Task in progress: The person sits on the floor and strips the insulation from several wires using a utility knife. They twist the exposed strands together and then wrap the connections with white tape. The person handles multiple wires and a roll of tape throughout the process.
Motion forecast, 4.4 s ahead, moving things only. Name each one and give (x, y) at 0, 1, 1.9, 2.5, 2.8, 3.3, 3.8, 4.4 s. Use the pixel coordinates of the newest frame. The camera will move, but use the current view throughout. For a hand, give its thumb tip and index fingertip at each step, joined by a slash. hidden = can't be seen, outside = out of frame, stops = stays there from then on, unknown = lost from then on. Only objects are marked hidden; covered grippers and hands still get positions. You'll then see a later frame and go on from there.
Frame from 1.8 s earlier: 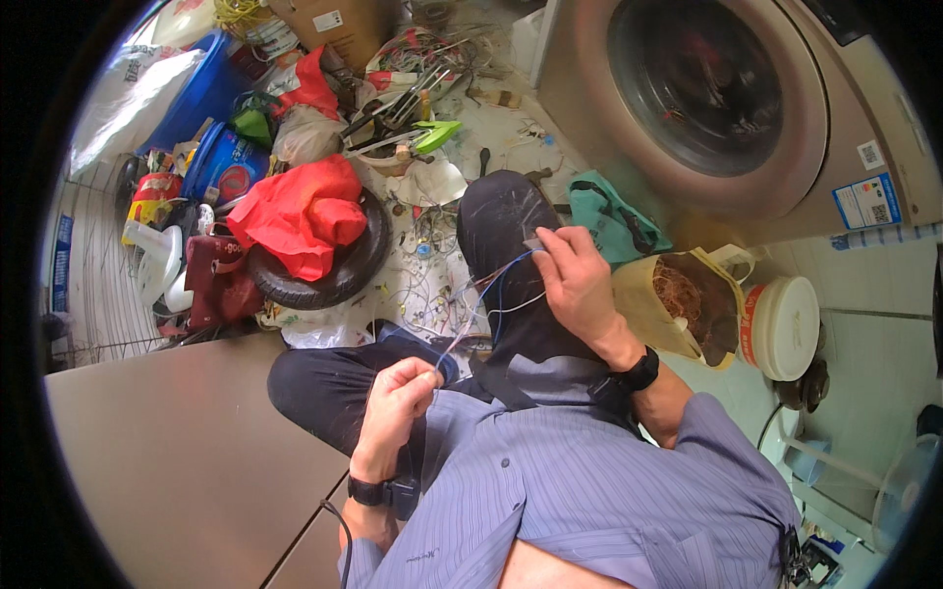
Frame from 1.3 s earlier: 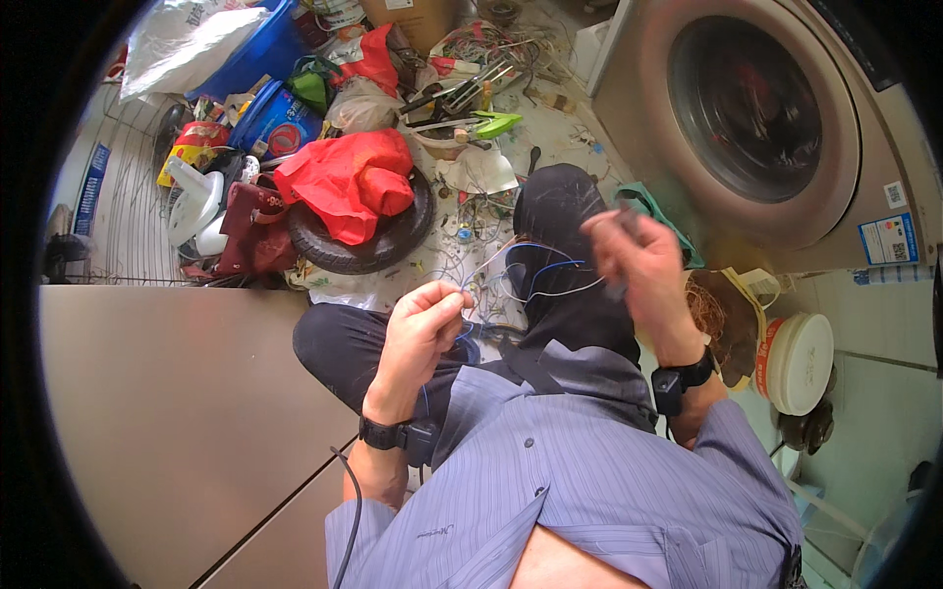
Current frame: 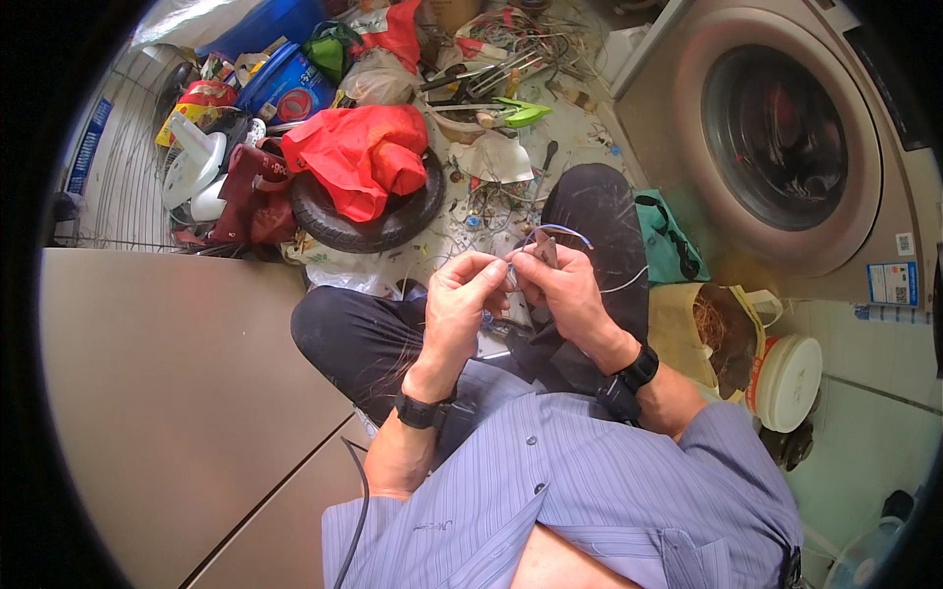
metal utility knife: (545, 259) (572, 257) (674, 211) (673, 219) (676, 210) (723, 221) (676, 224) (616, 230)
blue insulated wire: (528, 237) (522, 248) (552, 241) (555, 247) (560, 241) (589, 250) (591, 260) (582, 251)
bare copper wire strands: (401, 365) (398, 370) (419, 309) (480, 268) (500, 239) (435, 332) hidden hidden
left hand: (499, 263)/(505, 268) (461, 253)/(471, 256) (374, 259)/(377, 286) (483, 259)/(480, 248) (497, 245)/(495, 232) (456, 282)/(458, 291) (533, 274)/(518, 251) (570, 246)/(566, 246)
right hand: (519, 255)/(517, 269) (552, 237)/(544, 248) (658, 185)/(655, 194) (658, 191)/(657, 201) (662, 193)/(657, 203) (724, 190)/(714, 192) (661, 199)/(657, 211) (587, 227)/(591, 243)

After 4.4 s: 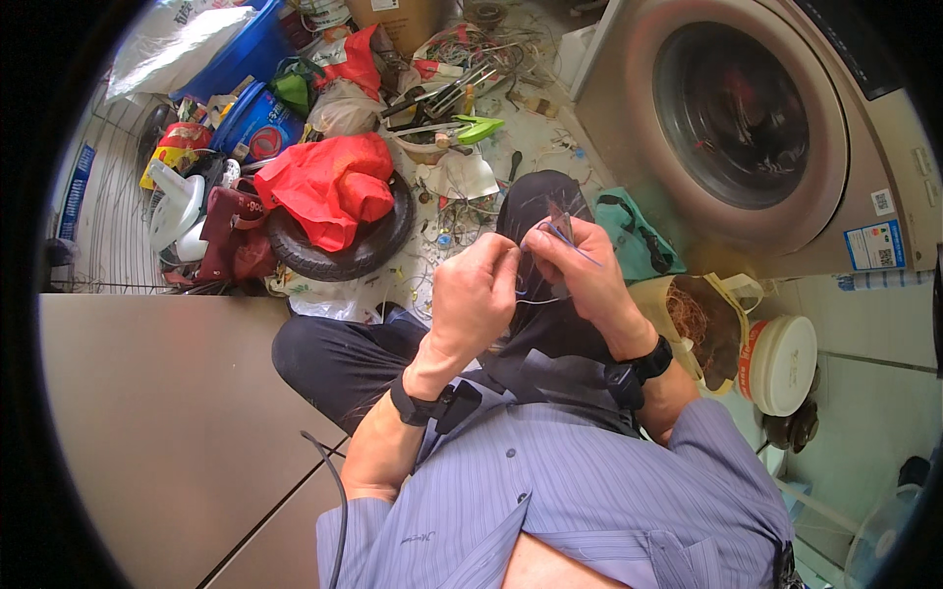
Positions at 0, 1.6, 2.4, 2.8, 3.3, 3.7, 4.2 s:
metal utility knife: (560, 233) (673, 241) (664, 241) (464, 312) (639, 194) (682, 174) (631, 198)
blue insulated wire: (528, 258) (500, 263) (472, 303) (411, 370) (475, 343) (470, 333) (452, 350)
bare copper wire strands: hidden (310, 278) (352, 371) (362, 374) (328, 353) (339, 393) (333, 392)
left hand: (515, 254)/(512, 255) (277, 248)/(280, 259) (190, 276)/(191, 276) (196, 255)/(198, 256) (205, 294)/(202, 296) (216, 286)/(217, 288) (237, 260)/(239, 268)
right hand: (530, 234)/(536, 249) (692, 206)/(685, 208) (652, 242)/(653, 242) (468, 324)/(465, 292) (608, 204)/(606, 214) (657, 176)/(654, 182) (604, 199)/(598, 183)

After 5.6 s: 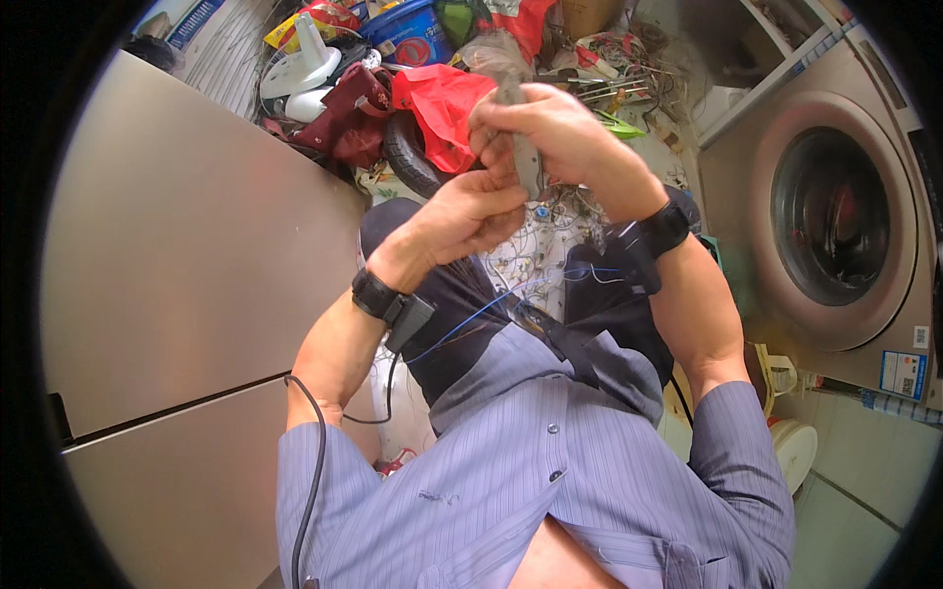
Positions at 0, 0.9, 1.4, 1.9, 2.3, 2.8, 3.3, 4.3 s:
metal utility knife: (522, 135) (709, 164) (744, 231) (559, 206) (524, 232) (605, 185) (686, 176) (610, 231)
blue insulated wire: (486, 306) (512, 159) (536, 218) (485, 233) (479, 240) (557, 220) (484, 188) (671, 233)
bare copper wire strands: (479, 177) (306, 202) (319, 229) (416, 255) (406, 252) (448, 311) (453, 278) (494, 200)
left hand: (522, 183)/(536, 196) (256, 165)/(257, 164) (299, 225)/(296, 228) (304, 223)/(300, 226) (371, 185)/(381, 178) (497, 274)/(486, 284) (459, 218)/(471, 239) (467, 149)/(493, 145)
right hand: (487, 105)/(483, 121) (680, 163)/(670, 170) (731, 219)/(724, 221) (575, 208)/(574, 205) (515, 246)/(526, 236) (578, 201)/(578, 211) (669, 139)/(655, 147) (611, 186)/(596, 190)

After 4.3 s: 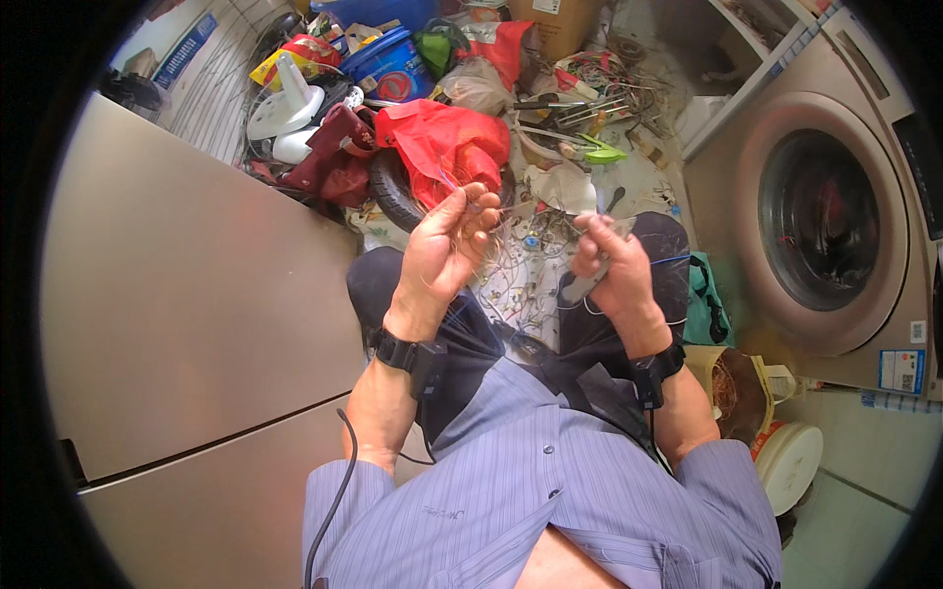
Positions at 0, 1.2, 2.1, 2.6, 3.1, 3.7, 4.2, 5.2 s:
metal utility knife: (595, 265) (637, 255) (701, 255) (734, 273) (729, 298) (722, 279) (708, 265) (522, 261)
blue insulated wire: (656, 262) (538, 213) (648, 266) (674, 272) (670, 269) (659, 262) stops
bare copper wire strands: (479, 243) (437, 252) (298, 215) (255, 230) (255, 227) (473, 274) (399, 178) (286, 231)
left hand: (449, 193)/(474, 188) (417, 197)/(431, 208) (260, 212)/(270, 215) (233, 229)/(238, 231) (241, 215)/(243, 224) (491, 266)/(484, 274) (385, 165)/(380, 188) (201, 183)/(210, 202)
right hand: (593, 219)/(579, 224) (627, 213)/(621, 222) (703, 217)/(699, 224) (741, 234)/(733, 238) (736, 261)/(728, 265) (727, 243)/(718, 247) (701, 263)/(701, 271) (508, 274)/(510, 273)

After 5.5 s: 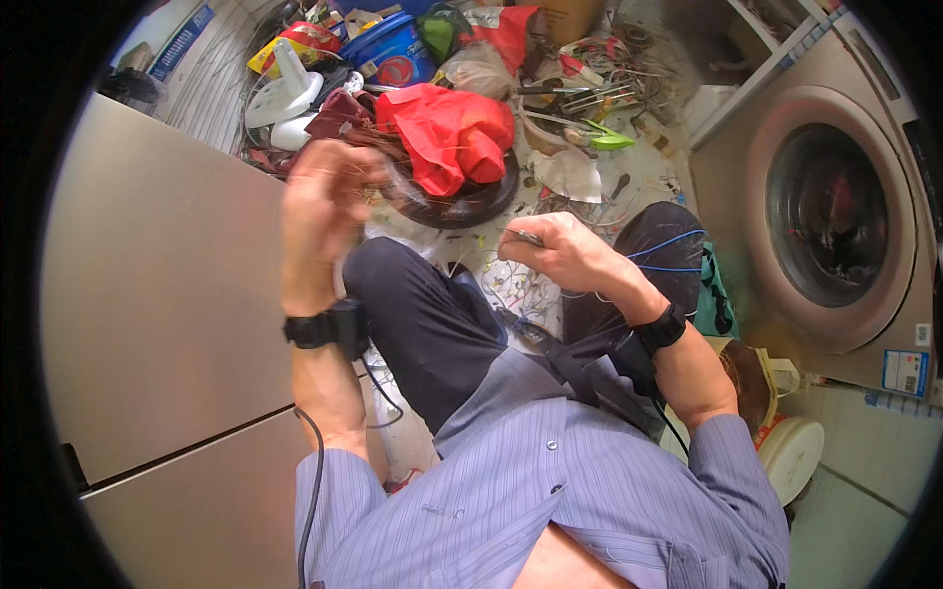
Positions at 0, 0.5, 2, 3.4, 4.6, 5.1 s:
metal utility knife: (528, 237) (546, 225) (514, 239) (536, 170) (841, 413) (771, 403)
blue insulated wire: (663, 250) (663, 250) (447, 201) hidden hidden hidden
bare copper wire strands: (376, 184) (482, 243) (308, 216) (426, 181) (841, 376) (731, 382)
left hand: (334, 149)/(351, 161) (484, 232)/(487, 246) (268, 155)/(280, 160) (378, 139)/(410, 135) (649, 285)/(652, 279) (608, 317)/(609, 308)
right hand: (506, 252)/(507, 250) (533, 233)/(532, 233) (481, 225)/(474, 241) (482, 198)/(480, 148) (833, 389)/(836, 386) (763, 409)/(772, 394)

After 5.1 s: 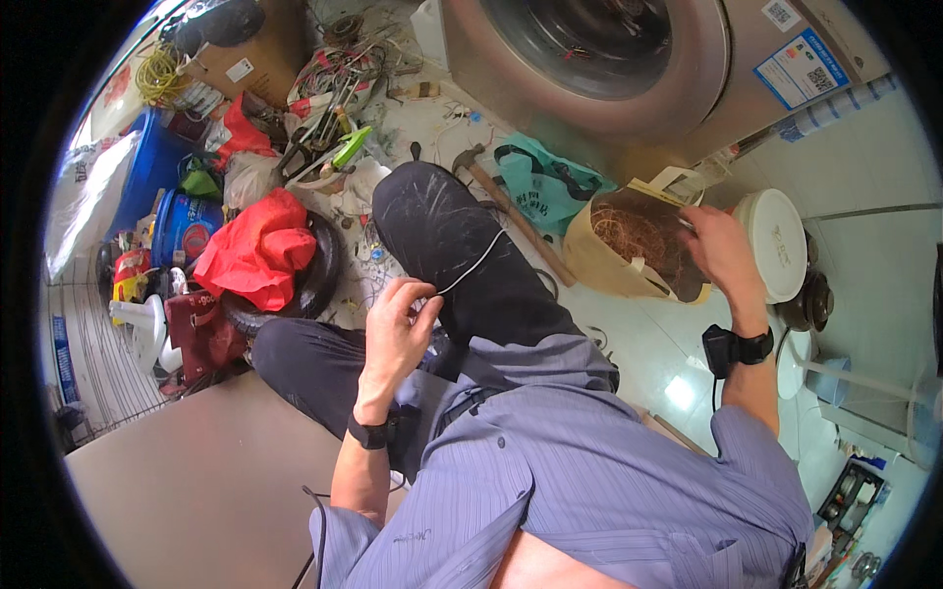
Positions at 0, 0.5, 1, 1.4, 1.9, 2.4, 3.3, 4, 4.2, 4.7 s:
metal utility knife: (687, 224) (488, 203) (432, 102) (406, 37) (394, 226) (387, 243) (392, 234) (401, 242) (384, 244) (381, 242)
white insulated wire: (469, 269) (481, 257) (430, 212) (415, 181) (413, 248) (418, 246) (423, 256) (430, 241) (418, 231) (418, 225)
left hand: (437, 299)/(431, 292) (441, 292)/(439, 286) (388, 309)/(394, 312) (363, 311)/(373, 314) (371, 273)/(379, 286) (384, 264)/(389, 274) (388, 310)/(391, 319) (390, 265)/(395, 275) stops
right hand: (682, 236)/(680, 215) (465, 217)/(472, 223) (408, 103)/(408, 109) (392, 38)/(403, 42) (397, 235)/(395, 218) (395, 252)/(391, 233) (400, 243)/(395, 225) (405, 250)/(405, 236) (390, 250)/(390, 232) (390, 251)/(385, 230)

